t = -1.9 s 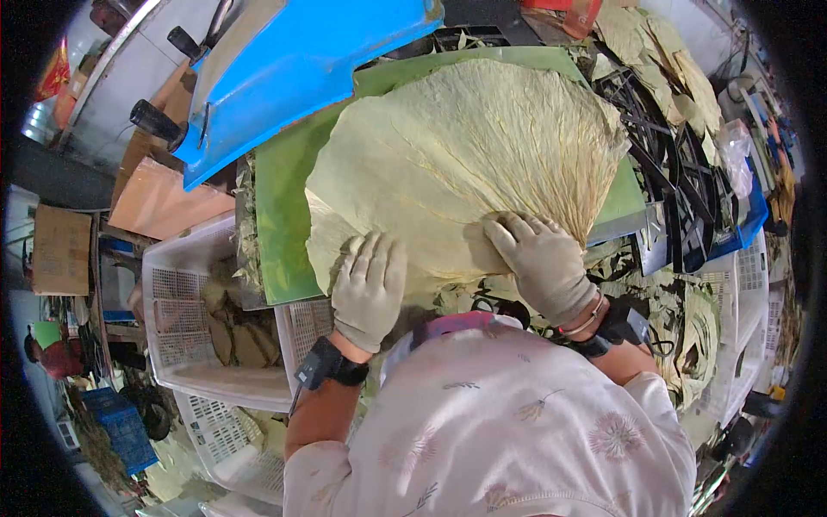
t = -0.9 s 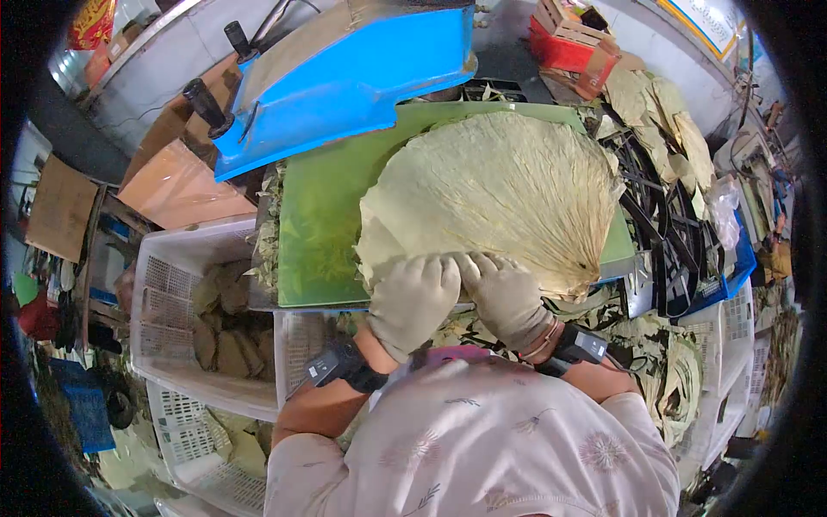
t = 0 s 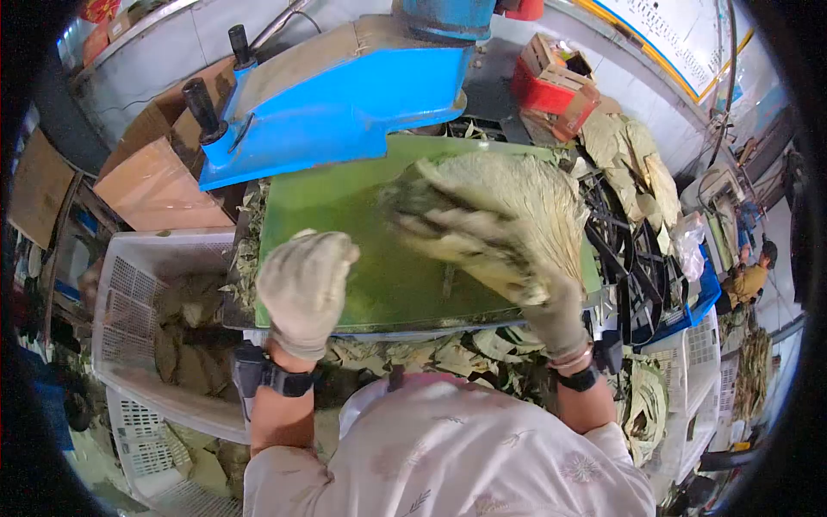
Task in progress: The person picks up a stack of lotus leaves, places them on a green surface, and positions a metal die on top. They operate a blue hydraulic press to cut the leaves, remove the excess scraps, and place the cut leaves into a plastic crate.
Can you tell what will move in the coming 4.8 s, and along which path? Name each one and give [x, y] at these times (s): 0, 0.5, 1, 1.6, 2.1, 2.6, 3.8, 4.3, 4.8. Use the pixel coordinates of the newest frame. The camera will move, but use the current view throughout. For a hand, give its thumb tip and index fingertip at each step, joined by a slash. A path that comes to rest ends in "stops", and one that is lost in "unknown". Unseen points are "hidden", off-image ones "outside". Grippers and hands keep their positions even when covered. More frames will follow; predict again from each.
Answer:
stack of lotus leaves: [498, 220] [556, 152] [477, 241] [487, 190] [490, 179] [493, 207] [457, 221] [479, 210] [478, 215]
left hand: [352, 258]/[351, 245] [470, 339]/[482, 314] [394, 341]/[428, 289] [395, 288]/[396, 264] [338, 278]/[355, 247] [370, 308]/[370, 293] [489, 324]/[486, 277] [482, 315]/[483, 287] [481, 315]/[481, 286]
right hand: [515, 285]/[517, 265] [706, 268]/[694, 237] [618, 281]/[597, 261] [589, 263]/[581, 256] [607, 276]/[590, 244] [590, 284]/[576, 267] [546, 238]/[560, 223] [513, 234]/[526, 203] [528, 218]/[542, 197]

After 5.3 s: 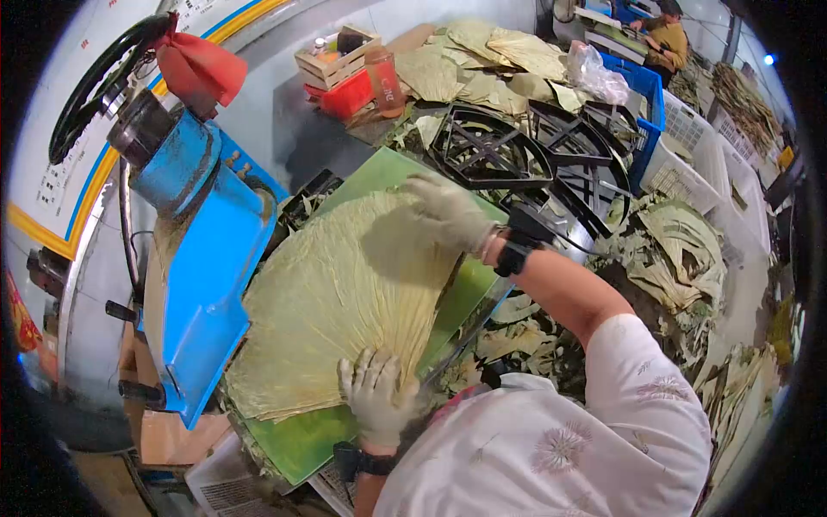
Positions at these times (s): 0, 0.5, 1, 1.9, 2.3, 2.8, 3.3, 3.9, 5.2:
stack of lotus leaves: [342, 304] [344, 303] [339, 310] [336, 314] [373, 290] [359, 293] [350, 304] [347, 310] [347, 310]
black fan-shaped metal die: [491, 149] [480, 149] [388, 188] [283, 352] [289, 341] [289, 341] [289, 341] [289, 341] [284, 333]
black fan-shaped metal die: hidden hidden hidden hidden [469, 140] [472, 145] [361, 238] [361, 264] [363, 263]
left hand: [416, 378]/[395, 361] [408, 375]/[388, 363] [408, 382]/[391, 362] [404, 381]/[391, 361] [414, 376]/[389, 363] [410, 373]/[387, 361] [411, 377]/[392, 362] [346, 396]/[331, 368] [341, 335]/[334, 340]
right hand: [415, 211]/[411, 185] [486, 161]/[487, 154] [431, 191]/[423, 182] [303, 326]/[288, 313] [476, 155]/[478, 148] [480, 143]/[484, 137] [396, 247]/[383, 226] [387, 267]/[376, 252] [388, 272]/[376, 259]

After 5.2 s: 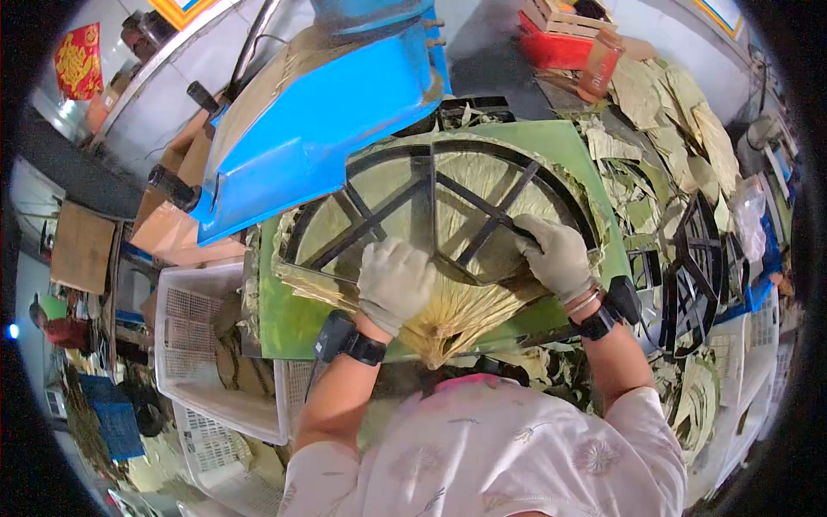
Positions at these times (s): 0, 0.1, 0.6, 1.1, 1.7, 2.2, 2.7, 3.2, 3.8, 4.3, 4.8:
black fan-shaped metal die: [368, 220] [369, 219] [368, 224] [371, 222] [360, 237] stops
black fan-shaped metal die: [498, 213] [501, 213] [508, 211] [497, 217] [516, 202] [539, 206] [502, 203] [485, 198] [522, 204] stops
blue hydraulic press swing arm: [317, 116] [317, 116] [317, 116] [317, 116] [317, 116] [318, 130] [304, 143] [353, 209] [413, 194] [468, 209] [473, 185]
left hand: [430, 265]/[420, 265] [430, 267]/[420, 265] [432, 265]/[419, 266] [434, 267]/[425, 263] [344, 247]/[323, 220] [154, 155]/[169, 157] [148, 197]/[164, 199] [263, 339]/[295, 313] [290, 308]/[248, 287] [424, 335]/[409, 327] [425, 333]/[422, 302]
right hand: [518, 242]/[517, 222] [518, 241]/[517, 221] [520, 238]/[517, 219] [519, 241]/[516, 224] [518, 239]/[518, 221] [519, 236]/[519, 221] [519, 239]/[517, 225] [524, 243]/[520, 224] [600, 288]/[554, 273] [660, 192]/[634, 178] [659, 187]/[634, 177]

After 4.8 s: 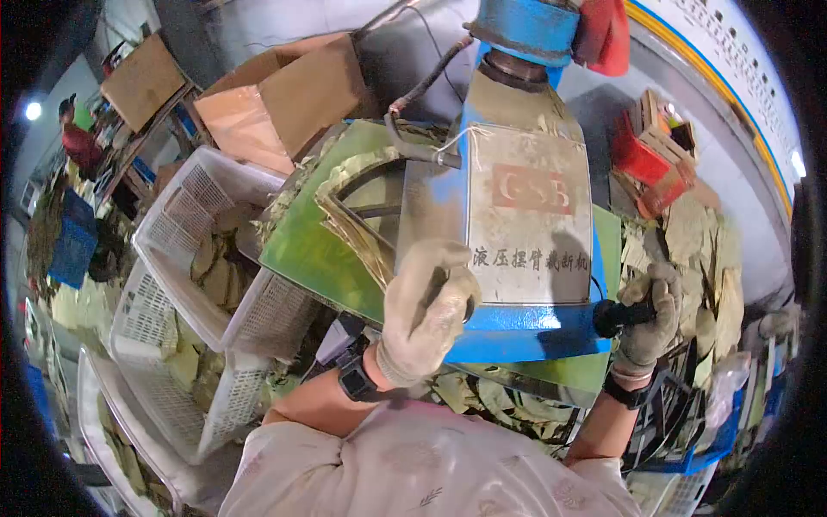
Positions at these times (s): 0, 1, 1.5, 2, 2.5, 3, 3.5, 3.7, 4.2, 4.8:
blue hydraulic press swing arm: [523, 220] [417, 173] [415, 172] [409, 148] [415, 95] stops
lotus leaf scraps: hidden hidden hidden hidden [427, 305] [437, 303] [447, 258] [544, 205] [612, 242] [610, 504]
left hand: [458, 282]/[464, 260] [266, 106]/[277, 115] [270, 107]/[278, 101] [267, 59]/[286, 74] [275, 195]/[272, 173] [373, 269]/[390, 262] [362, 185]/[368, 169] [470, 279]/[474, 247] [469, 352]/[462, 312] [470, 349]/[464, 316]
right hand: [667, 285]/[652, 270] [343, 218]/[329, 210] [310, 203]/[298, 200] [426, 342]/[472, 304] [441, 328]/[460, 293] [447, 343]/[461, 299] [520, 317]/[530, 284] [575, 289]/[580, 277] [647, 351]/[640, 347] [632, 434]/[656, 425]

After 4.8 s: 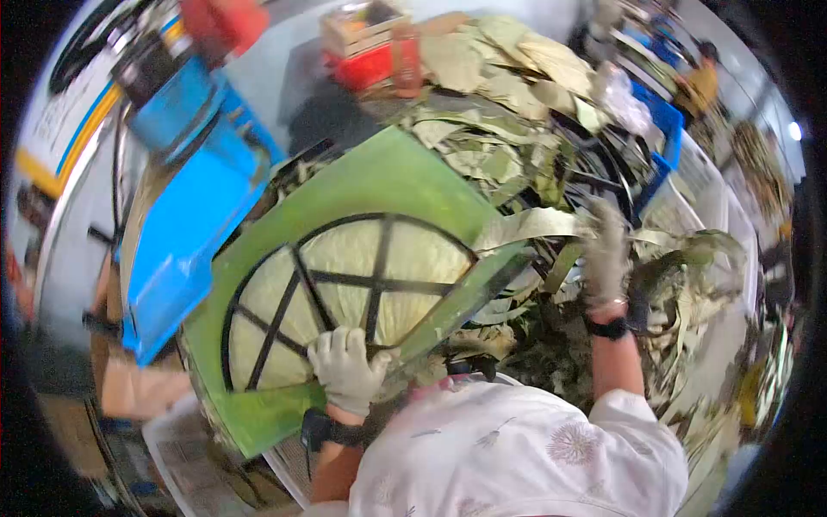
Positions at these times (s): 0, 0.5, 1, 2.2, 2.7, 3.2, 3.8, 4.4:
black fan-shaped metal die: [275, 330] [275, 330] [275, 330] [275, 330] [255, 331] [269, 306] [501, 150] [470, 176]
black fan-shaped metal die: [379, 280] [379, 280] [381, 277] [485, 128] [480, 138] [480, 138] [480, 138] hidden
lotus leaf scraps: [653, 265] [667, 281] stops
left hand: [396, 349]/[363, 338] [392, 350]/[360, 337] [417, 349]/[386, 316] [342, 349]/[302, 344] [330, 362]/[281, 350] [342, 388]/[283, 361] [334, 364]/[289, 351] [385, 370]/[345, 345]
right hand: [587, 230]/[596, 202] [553, 255]/[548, 249] [432, 290]/[424, 277] [445, 144]/[446, 134] [291, 305]/[278, 296] [322, 299]/[317, 285] [515, 166]/[519, 159] [365, 240]/[363, 210]

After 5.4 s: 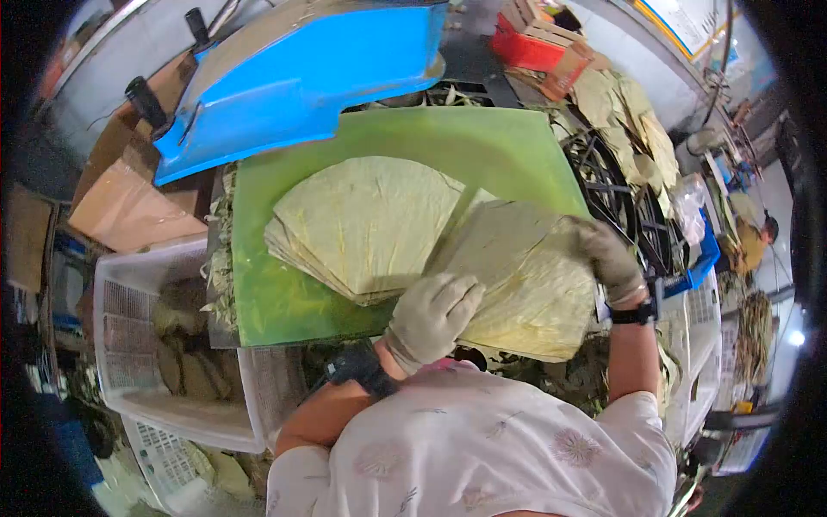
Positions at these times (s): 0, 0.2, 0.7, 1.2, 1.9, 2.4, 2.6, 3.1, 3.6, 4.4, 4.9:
stack of lotus leaves: [366, 226] [366, 226] [357, 223] [347, 308] [219, 472] [245, 492] [246, 489] stops
fan-shaped stack of cut lotus leaves: [517, 278] [497, 250] [356, 224] [350, 316] [219, 474] [245, 493] [246, 489] stops
left hand: [466, 317]/[478, 287] [429, 298]/[418, 263] [310, 363]/[308, 348] [345, 373]/[333, 351] [242, 506]/[236, 502] [245, 501]/[245, 497] [253, 497]/[251, 494] outside outside unknown
right hand: [578, 229]/[562, 216] [583, 174]/[538, 152] [383, 149]/[392, 135] [372, 244]/[374, 211] [338, 313]/[329, 288] [269, 315]/[260, 278] [223, 365]/[220, 331] [216, 416]/[200, 409] [243, 475]/[228, 463] [337, 509]/[323, 494] outside/[344, 516]

